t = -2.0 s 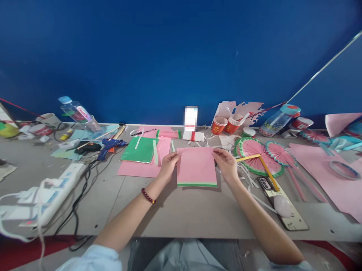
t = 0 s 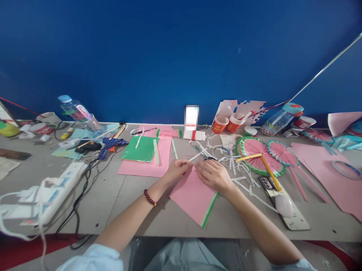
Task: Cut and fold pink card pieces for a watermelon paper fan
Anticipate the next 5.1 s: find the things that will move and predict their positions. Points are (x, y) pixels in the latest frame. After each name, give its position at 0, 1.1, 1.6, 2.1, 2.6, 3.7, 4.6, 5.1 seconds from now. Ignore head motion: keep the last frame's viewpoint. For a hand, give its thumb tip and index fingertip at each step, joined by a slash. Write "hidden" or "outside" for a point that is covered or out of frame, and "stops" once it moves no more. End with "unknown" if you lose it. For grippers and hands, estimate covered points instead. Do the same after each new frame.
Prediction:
pink card with green edge: (195, 196) (197, 196) (204, 190) (205, 190) (209, 187) (207, 180) (203, 173) (203, 167)
narrow green paper strip: hidden hidden hidden hidden hidden (210, 157) (207, 161) (196, 162)
black-handled scissors: (210, 158) (212, 160) (220, 156) (221, 152) stops
left hand: (194, 164)/(192, 171) (190, 167)/(190, 168) (189, 167)/(188, 166) (187, 168)/(188, 172) (190, 168)/(190, 172) (193, 162)/(190, 165) stops
right hand: (199, 172)/(193, 169) (212, 162)/(206, 156) (221, 156)/(215, 155) (213, 156)/(212, 157) (217, 156)/(216, 157) (213, 155)/(214, 159) (207, 164)/(208, 164) (199, 163)/(202, 168)

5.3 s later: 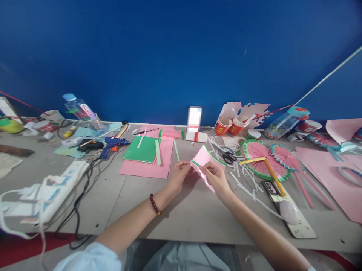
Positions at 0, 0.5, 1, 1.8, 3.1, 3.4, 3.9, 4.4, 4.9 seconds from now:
narrow green paper strip: (197, 165) (198, 167) (198, 169) (198, 169) (209, 190) (201, 195) (208, 197) (196, 174) (195, 173)
left hand: (193, 164)/(190, 166) (193, 165)/(190, 167) (194, 165)/(192, 167) (195, 167)/(192, 167) (197, 168)/(193, 169) (193, 168)/(190, 169) (193, 169)/(190, 171) (195, 172)/(192, 173) (196, 174)/(193, 173)
right hand: (200, 166)/(205, 173) (202, 169)/(205, 175) (202, 170)/(204, 176) (201, 171)/(203, 175) (202, 189)/(199, 190) (201, 197)/(195, 197) (201, 182)/(202, 187) (197, 175)/(197, 180) (197, 174)/(197, 179)

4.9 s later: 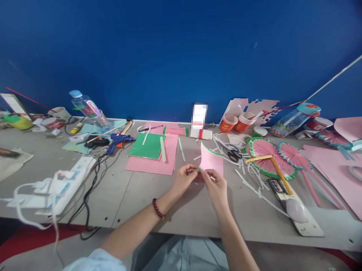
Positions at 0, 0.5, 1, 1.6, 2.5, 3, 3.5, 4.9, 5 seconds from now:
left hand: (201, 171)/(198, 170) (202, 172)/(199, 170) (202, 171)/(199, 171) (202, 172)/(200, 171) (203, 171)/(200, 171) (202, 170)/(200, 171) (200, 168)/(199, 171) (194, 162)/(192, 168) (194, 162)/(192, 168)

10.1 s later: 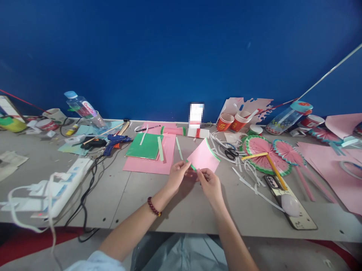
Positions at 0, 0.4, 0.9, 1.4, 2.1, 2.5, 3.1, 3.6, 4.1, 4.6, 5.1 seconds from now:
pink card with green edge: (204, 157) (206, 157) (206, 155) (203, 155) (201, 157) (201, 157) (201, 157) (201, 157) (199, 154) (197, 155) (196, 155)

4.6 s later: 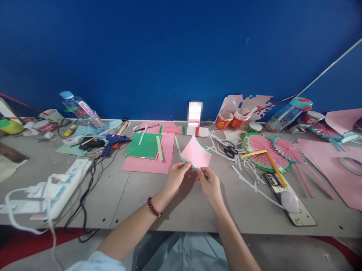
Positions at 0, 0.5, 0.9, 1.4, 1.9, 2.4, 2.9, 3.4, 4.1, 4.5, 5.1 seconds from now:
narrow green paper strip: (192, 166) (192, 167) (192, 167) (192, 167) (192, 164) (189, 164) (189, 164) (189, 162) stops

